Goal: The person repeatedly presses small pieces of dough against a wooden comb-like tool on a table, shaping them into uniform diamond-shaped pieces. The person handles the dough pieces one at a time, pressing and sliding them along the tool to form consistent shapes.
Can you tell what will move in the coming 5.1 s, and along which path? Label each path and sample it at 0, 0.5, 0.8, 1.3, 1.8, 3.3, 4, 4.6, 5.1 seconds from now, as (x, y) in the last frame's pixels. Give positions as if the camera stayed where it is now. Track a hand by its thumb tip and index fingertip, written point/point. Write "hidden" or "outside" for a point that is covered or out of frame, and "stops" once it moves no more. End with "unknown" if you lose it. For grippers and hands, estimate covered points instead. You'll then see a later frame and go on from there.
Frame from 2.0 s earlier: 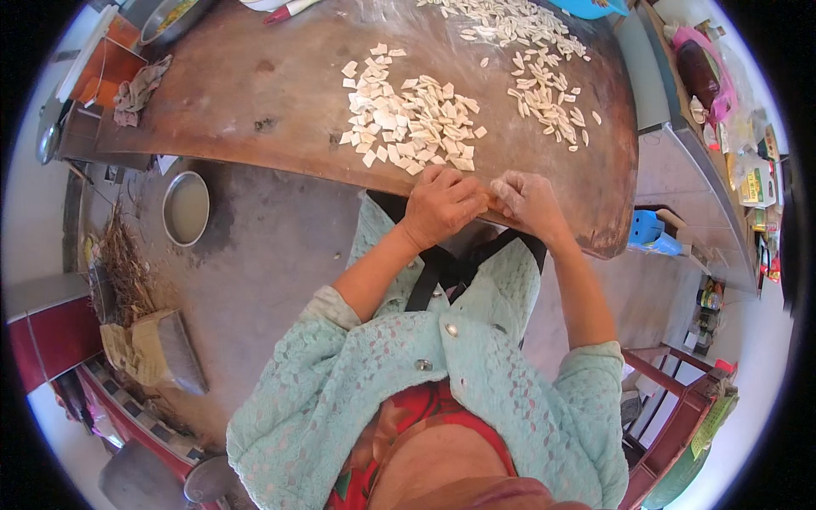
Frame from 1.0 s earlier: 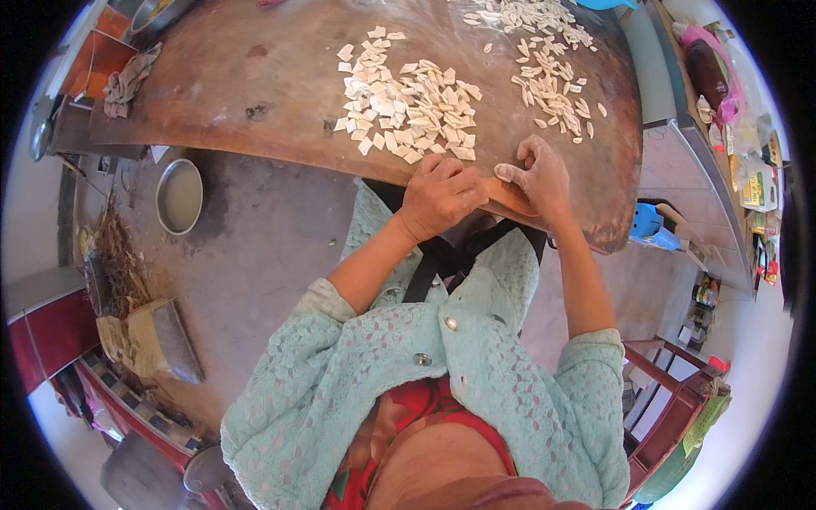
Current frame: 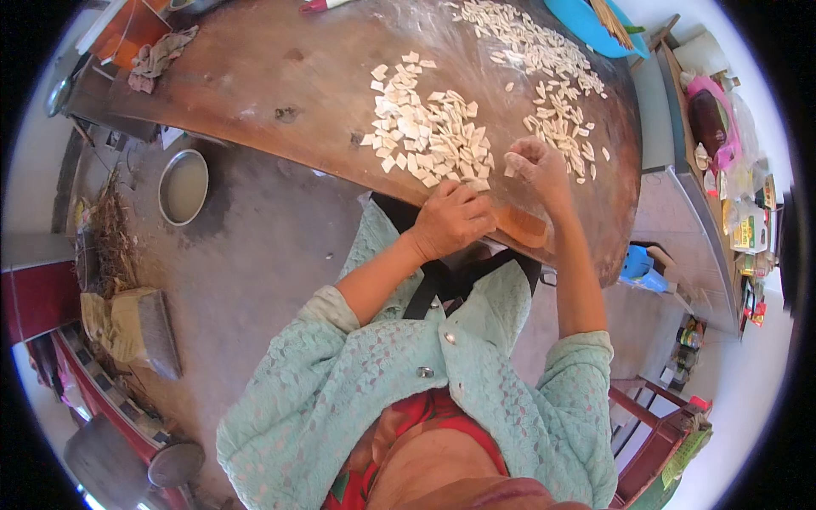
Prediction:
small dough piece: (510, 171) (525, 192) (517, 214) (519, 209) hidden hidden hidden hidden hidden
right hand: (508, 157)/(510, 156) (528, 191)/(532, 188) (518, 216)/(527, 213) (523, 197)/(536, 196) (501, 162)/(507, 158) (490, 173)/(492, 165) (519, 212)/(541, 217) (513, 179)/(515, 172) (519, 202)/(524, 200)

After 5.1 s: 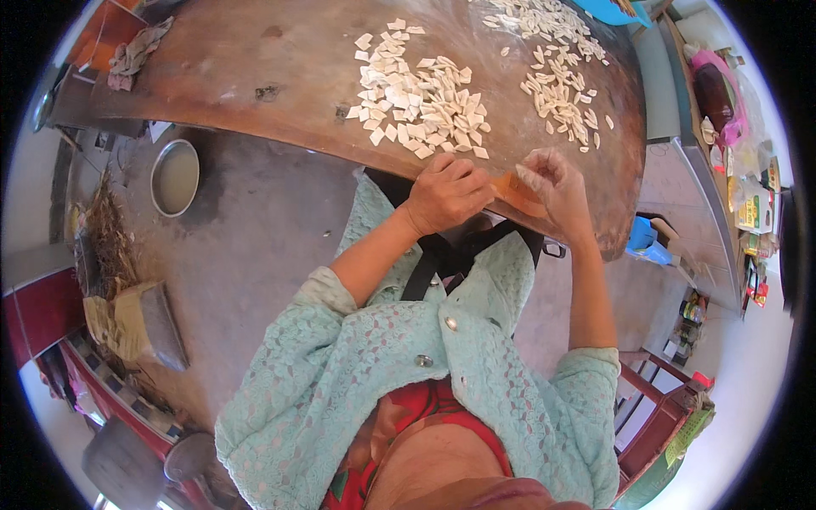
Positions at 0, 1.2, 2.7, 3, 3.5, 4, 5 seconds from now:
wooden comb: (502, 186) (501, 194) (500, 184) (500, 182) (491, 187) (486, 183) (494, 188)
left hand: (483, 197)/(485, 192) (486, 195)/(494, 190) (483, 196)/(486, 188) (482, 194)/(488, 185) (467, 195)/(476, 180) (466, 195)/(473, 178) (302, 79)/(291, 68)
right hand: (518, 173)/(524, 170) (480, 154)/(489, 150) (567, 210)/(555, 215) (567, 230)/(555, 230) (562, 209)/(556, 208) (561, 210)/(554, 207) (486, 173)/(501, 147)

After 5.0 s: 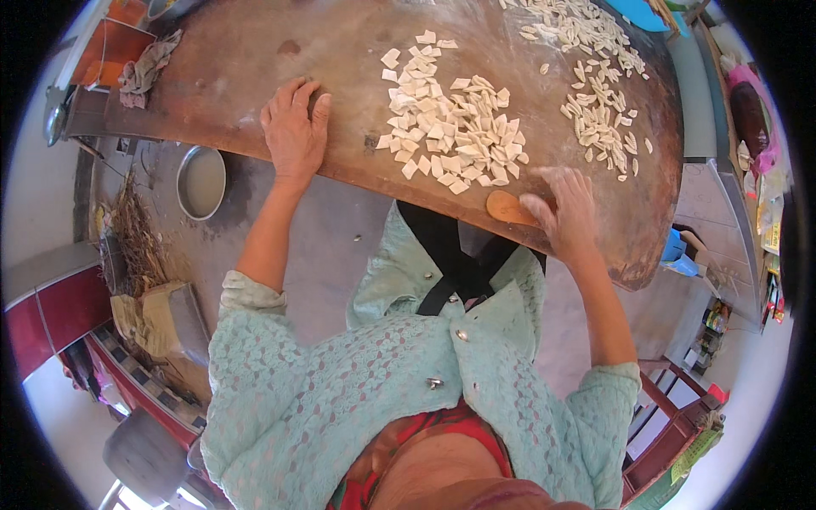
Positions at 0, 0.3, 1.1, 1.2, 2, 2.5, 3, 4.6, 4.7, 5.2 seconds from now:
small dough piece: hidden (518, 166) (549, 173) (553, 174) (564, 200) hidden hidden hidden hidden hidden
left hand: (327, 98)/(314, 85) (324, 98)/(312, 85) (313, 99)/(305, 86) (312, 100)/(304, 85) (517, 225)/(530, 207) (513, 223)/(524, 206) (530, 210)/(524, 168) (517, 218)/(522, 195) stops
right hand: (522, 202)/(538, 174) (520, 169)/(529, 154) (540, 163)/(543, 157) (553, 177)/(556, 172) (564, 191)/(581, 189) (532, 135)/(528, 104) (439, 78)/(428, 57) (567, 174)/(570, 169) (561, 192)/(560, 186) (555, 196)/(578, 184)

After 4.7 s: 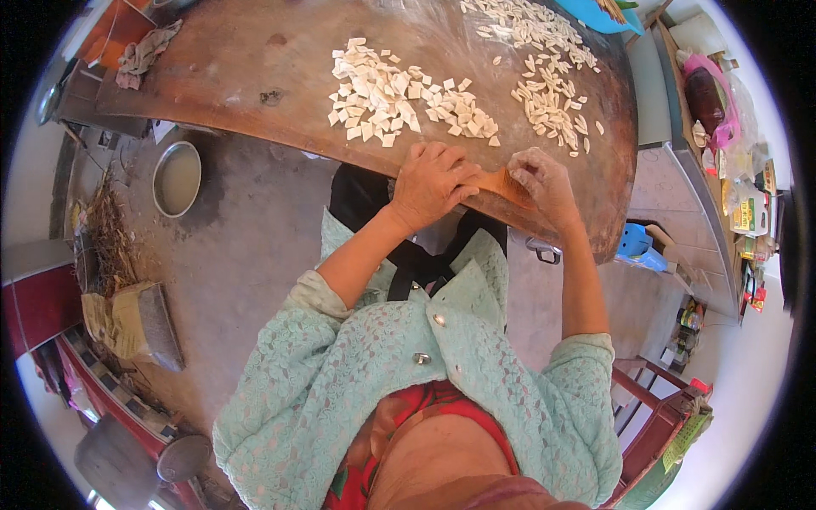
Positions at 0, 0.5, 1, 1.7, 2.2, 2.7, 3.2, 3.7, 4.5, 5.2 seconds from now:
small dough piece: (493, 142) (493, 142) (493, 142) (512, 185) (515, 176) hidden hidden hidden hidden hidden
small dough piece: hidden hidden hidden hidden hidden hidden (497, 152) (501, 151) (521, 173) hidden
small dough piece: hidden hidden hidden hidden hidden hidden (492, 164) (492, 164) (492, 164) (511, 173)
right hand: (515, 171)/(514, 165) (511, 179)/(533, 168) (510, 167)/(514, 169) (510, 181)/(518, 179) (515, 162)/(526, 160) (478, 135)/(481, 110) (518, 145)/(510, 131) (510, 157)/(513, 147) (520, 166)/(529, 169) (512, 173)/(522, 170)

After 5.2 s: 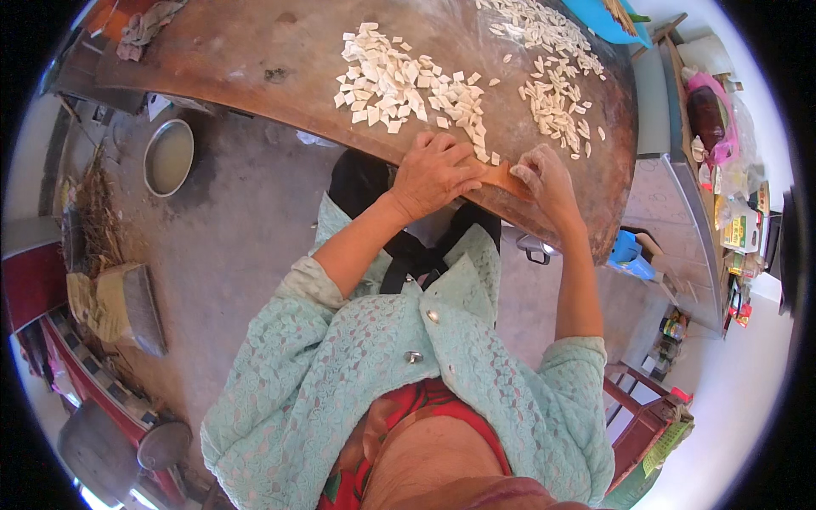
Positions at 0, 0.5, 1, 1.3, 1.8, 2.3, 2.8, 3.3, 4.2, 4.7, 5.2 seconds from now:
right hand: (513, 170)/(523, 167) (524, 157)/(535, 163) (495, 156)/(498, 146) (498, 156)/(506, 152) (503, 177)/(517, 173) (506, 165)/(511, 162) (495, 161)/(505, 160) (502, 172)/(531, 167) (484, 138)/(490, 131) (516, 149)/(518, 142) (506, 174)/(514, 170)

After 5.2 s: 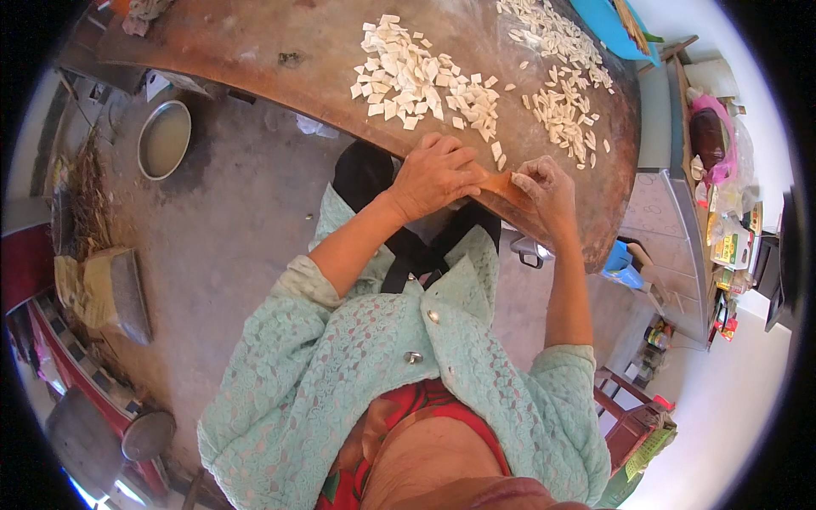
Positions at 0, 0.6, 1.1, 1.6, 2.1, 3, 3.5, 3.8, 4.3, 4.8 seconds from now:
small dough piece: (501, 162) (515, 177) hidden hidden hidden hidden hidden hidden hidden hidden
small dough piece: hidden (497, 159) (495, 158) (511, 182) (518, 177) hidden hidden hidden hidden hidden
small dough piece: (496, 149) (496, 149) (496, 149) (496, 149) (496, 149) (510, 184) (514, 173) hidden hidden hidden
right hand: (512, 178)/(520, 174) (522, 164)/(529, 165) (498, 157)/(506, 155) (507, 184)/(518, 177) (518, 169)/(524, 167) (508, 179)/(519, 173) (516, 171)/(522, 163) (523, 118)/(520, 110) (518, 69)/(522, 58) (535, 123)/(532, 117)

